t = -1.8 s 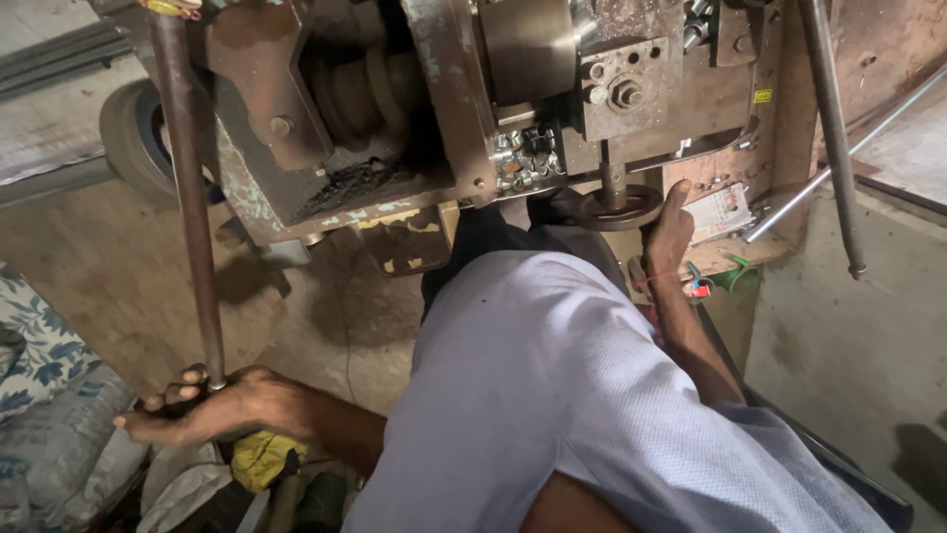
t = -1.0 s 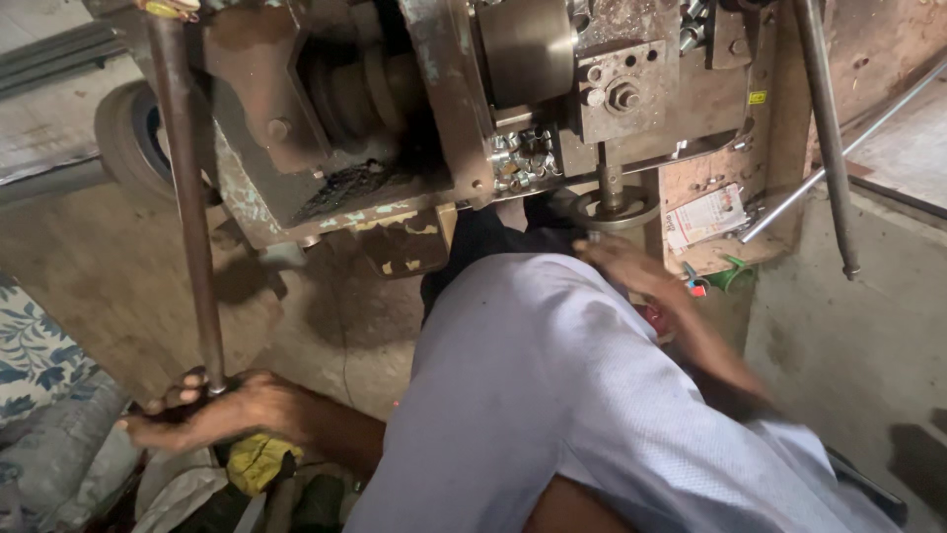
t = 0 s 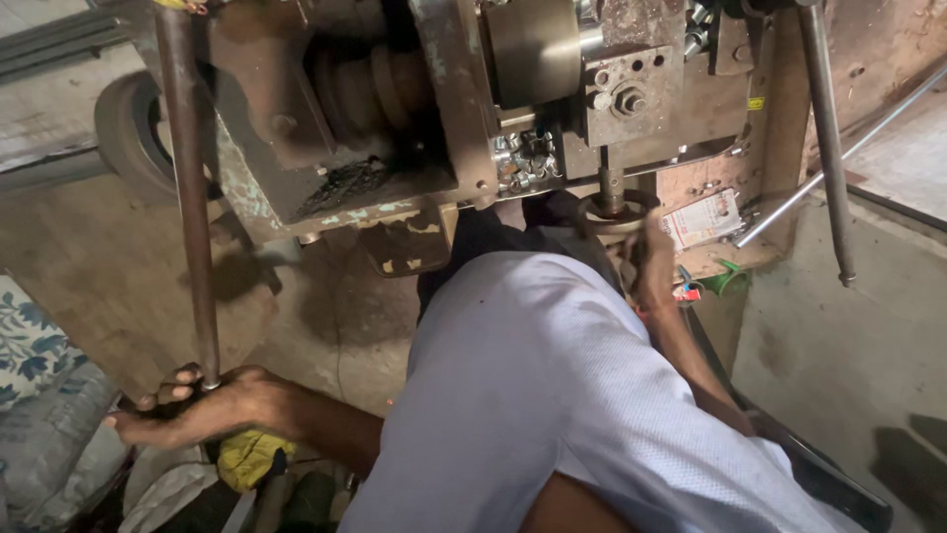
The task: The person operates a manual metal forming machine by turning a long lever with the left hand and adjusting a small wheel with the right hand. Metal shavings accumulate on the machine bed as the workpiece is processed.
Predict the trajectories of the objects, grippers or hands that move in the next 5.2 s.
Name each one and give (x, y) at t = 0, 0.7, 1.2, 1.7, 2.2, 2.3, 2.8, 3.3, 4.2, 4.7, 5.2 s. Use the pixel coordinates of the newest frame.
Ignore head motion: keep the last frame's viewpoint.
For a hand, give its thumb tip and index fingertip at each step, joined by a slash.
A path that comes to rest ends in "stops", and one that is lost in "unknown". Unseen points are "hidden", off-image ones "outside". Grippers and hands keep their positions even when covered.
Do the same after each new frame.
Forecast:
left hand: (110, 425)/(145, 405) (117, 425)/(155, 403) (126, 424)/(158, 404) (110, 425)/(148, 403) (107, 428)/(146, 403) (108, 423)/(147, 401) (112, 424)/(155, 403) (137, 430)/(167, 398) (107, 430)/(139, 402) (110, 428)/(148, 404) (112, 428)/(154, 404)
right hand: (647, 211)/(615, 220) (581, 230)/(590, 227) (582, 237)/(578, 238) (630, 233)/(617, 224) (676, 196)/(632, 204) (683, 191)/(634, 205) (568, 223)/(575, 218) (569, 228)/(578, 220) (646, 206)/(618, 229) (673, 187)/(637, 220) (636, 233)/(627, 242)

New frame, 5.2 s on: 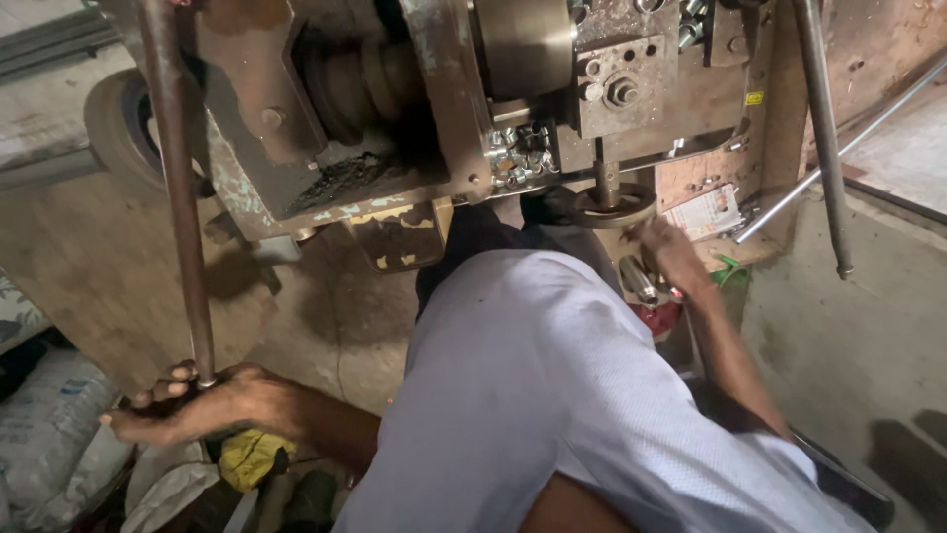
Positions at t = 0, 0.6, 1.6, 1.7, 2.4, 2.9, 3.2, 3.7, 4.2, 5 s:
left hand: (105, 426)/(148, 401) (99, 427)/(137, 402) (108, 431)/(143, 403) (110, 428)/(146, 402) (129, 432)/(152, 405) (97, 428)/(140, 404) (105, 426)/(140, 403) (108, 425)/(144, 401) (111, 423)/(148, 398) (104, 434)/(145, 403)
right hand: (634, 228)/(625, 237) (585, 241)/(578, 247) (673, 182)/(642, 211) (636, 211)/(613, 215) (594, 213)/(584, 208) (604, 210)/(606, 198) (653, 201)/(618, 215) (648, 203)/(622, 216) (615, 248)/(602, 256) (581, 219)/(586, 214)

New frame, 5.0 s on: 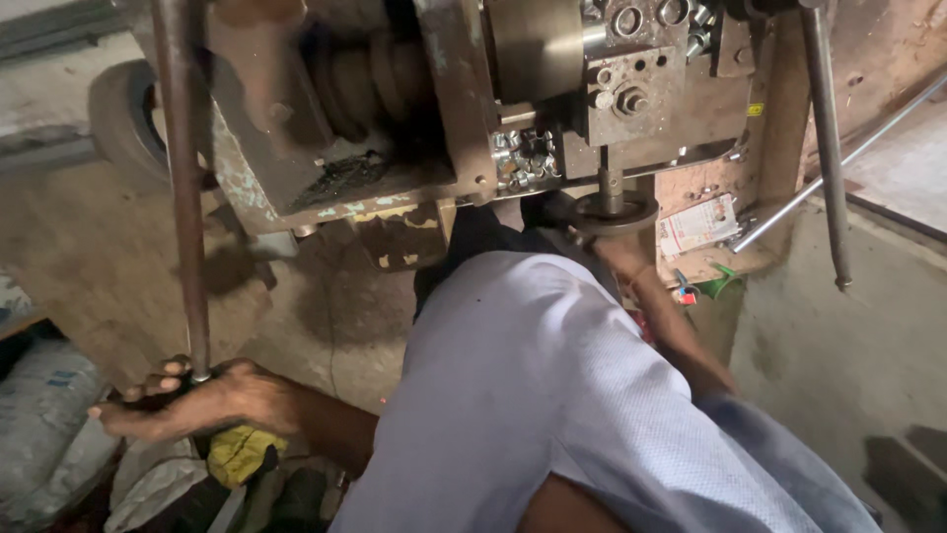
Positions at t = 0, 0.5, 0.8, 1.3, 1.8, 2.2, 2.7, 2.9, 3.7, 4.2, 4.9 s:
right hand: (584, 221)/(588, 217) (684, 192)/(641, 221) (646, 207)/(617, 226) (597, 256)/(593, 253) (582, 238)/(580, 228) (596, 230)/(592, 252) (683, 186)/(636, 209) (627, 213)/(607, 220) (598, 214)/(592, 207) (584, 223)/(586, 216) (682, 185)/(634, 210)

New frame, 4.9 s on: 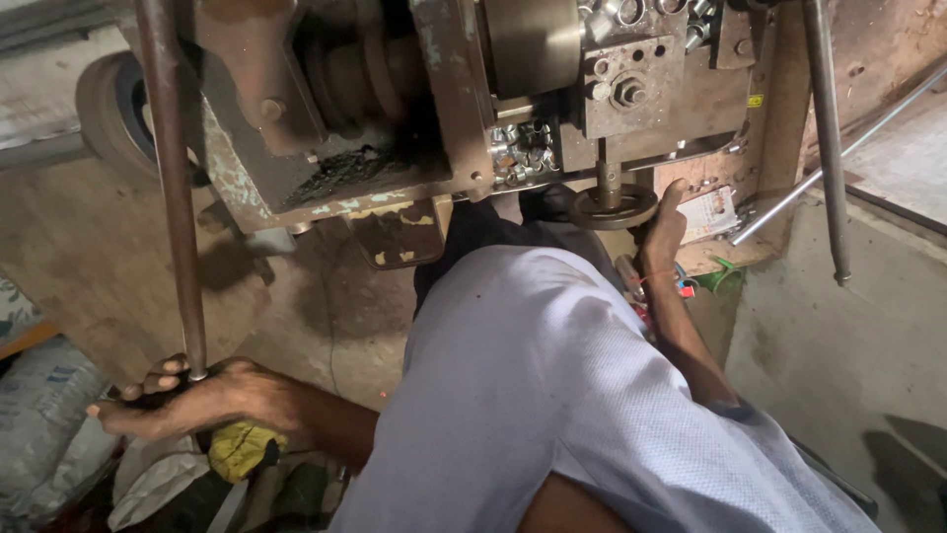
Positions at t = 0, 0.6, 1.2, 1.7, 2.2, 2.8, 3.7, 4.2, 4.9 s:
long brown metal lever: (175, 178) (175, 179) (179, 176) (202, 179) (198, 178) (176, 179) stops
left hand: (96, 417)/(135, 395) (97, 414)/(133, 392) (95, 415)/(131, 391) (140, 407)/(140, 377) (142, 406)/(147, 383) (91, 414)/(132, 395) (98, 411)/(133, 391) (97, 408)/(130, 390) (97, 419)/(131, 391)
right hand: (682, 184)/(633, 209) (632, 239)/(622, 257) (598, 238)/(591, 234) (590, 220)/(584, 212) (578, 216)/(584, 207) (605, 214)/(604, 208) (679, 190)/(647, 228) (634, 222)/(623, 224) (610, 233)/(587, 230)

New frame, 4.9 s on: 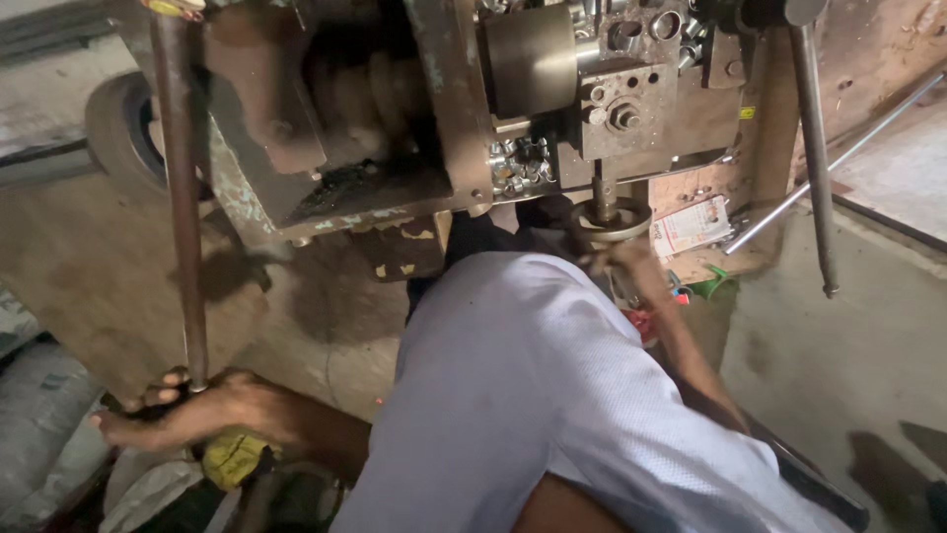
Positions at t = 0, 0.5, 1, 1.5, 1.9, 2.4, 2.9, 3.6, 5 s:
right hand: (608, 244)/(585, 241) (662, 216)/(626, 220) (659, 214)/(630, 240) (620, 262)/(609, 261) (592, 228)/(585, 221) (572, 236)/(580, 226) (674, 199)/(628, 216) (626, 245)/(611, 261) (677, 198)/(629, 216)

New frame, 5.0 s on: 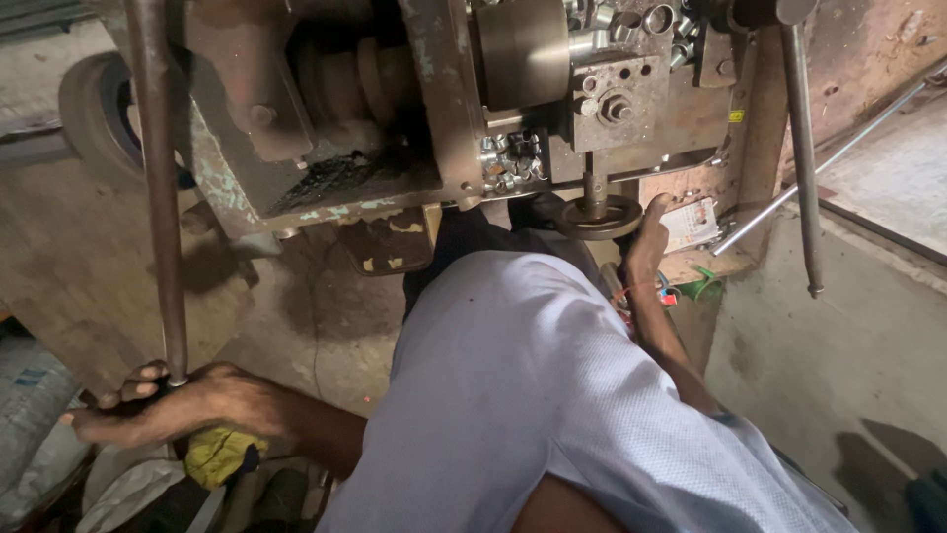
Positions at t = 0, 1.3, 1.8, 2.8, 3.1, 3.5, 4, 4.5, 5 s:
left hand: (74, 426)/(126, 401) (66, 425)/(97, 397) (73, 430)/(113, 396) (72, 430)/(115, 400) (101, 431)/(132, 401) (61, 422)/(109, 398) (72, 425)/(119, 404) (77, 424)/(122, 399) (75, 424)/(116, 396)
right hand: (668, 197)/(619, 215) (572, 241)/(570, 226) (629, 215)/(600, 222) (618, 235)/(603, 245) (583, 221)/(563, 215) (605, 235)/(596, 231) (657, 206)/(613, 213) (638, 210)/(610, 229) (602, 253)/(589, 264)

